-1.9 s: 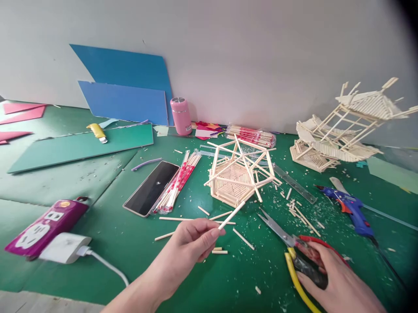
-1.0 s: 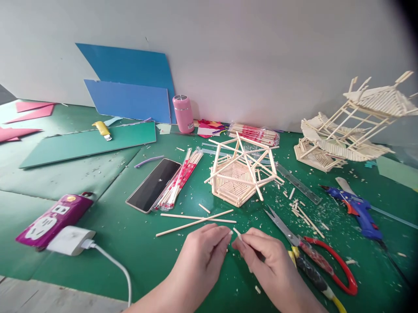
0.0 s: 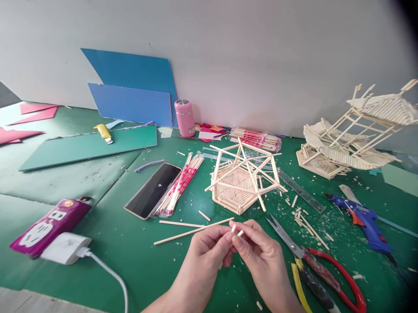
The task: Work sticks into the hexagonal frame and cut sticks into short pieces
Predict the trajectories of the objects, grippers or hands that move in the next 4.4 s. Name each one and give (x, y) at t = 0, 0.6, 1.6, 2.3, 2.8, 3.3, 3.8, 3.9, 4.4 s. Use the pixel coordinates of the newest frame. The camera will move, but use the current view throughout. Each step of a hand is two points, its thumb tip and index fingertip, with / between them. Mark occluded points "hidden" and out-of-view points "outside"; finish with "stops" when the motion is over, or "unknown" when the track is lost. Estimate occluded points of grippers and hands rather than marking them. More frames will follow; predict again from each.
short wooden stick: (233, 230) (231, 243) (237, 234) (237, 235) (240, 235) (241, 235) (240, 234) (240, 234) (230, 231)
short wooden stick: (240, 235) (237, 236) (240, 235) (241, 235) (242, 237) (243, 237) (243, 236) (242, 236) (251, 238)
left hand: (240, 232)/(246, 240) (242, 237)/(251, 246) (244, 237)/(251, 244) (246, 238)/(252, 248) (237, 242)/(242, 256) (241, 247)/(245, 260) (242, 245)/(244, 259) (241, 246)/(244, 260) (228, 244)/(232, 255)
right hand: (234, 239)/(227, 228) (236, 239)/(224, 230) (242, 237)/(236, 236) (241, 236)/(236, 239) (249, 220)/(249, 229) (249, 219)/(250, 229) (249, 219)/(250, 229) (248, 219)/(249, 229) (253, 224)/(256, 233)

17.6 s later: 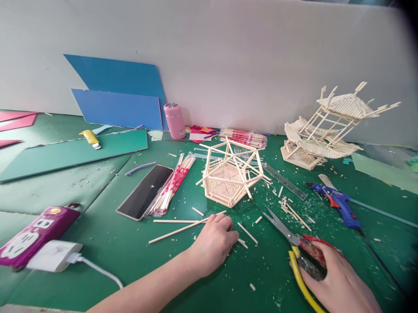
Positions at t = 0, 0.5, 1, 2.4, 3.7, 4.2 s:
scissors with red and yellow handles: (299, 246) (294, 243) stops
short wooden stick: (238, 242) (238, 242) (226, 252) (175, 186) (214, 199) (213, 204)
long wooden stick: (187, 227) (187, 227) (187, 226) (197, 232) (212, 237) (203, 253)
left hand: (233, 237)/(234, 247) (216, 232)/(218, 235) (198, 221)/(195, 231) (206, 221)/(207, 243) (223, 228)/(222, 249) (217, 220)/(227, 232)
right hand: (297, 261)/(308, 245) (293, 253)/(298, 235) (246, 255)/(243, 251) (207, 211)/(208, 219) (223, 213)/(222, 220) (225, 201)/(228, 214)

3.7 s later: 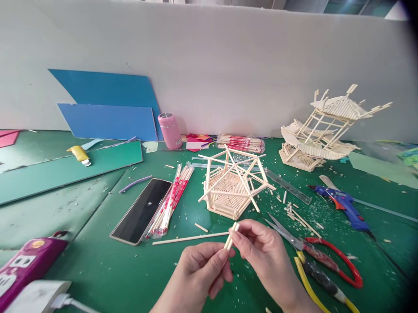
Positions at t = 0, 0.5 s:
long wooden stick: (222, 261) (214, 281)
left hand: (233, 249)/(234, 274) (226, 241)/(238, 254)
right hand: (231, 233)/(231, 241) (232, 218)/(237, 231)

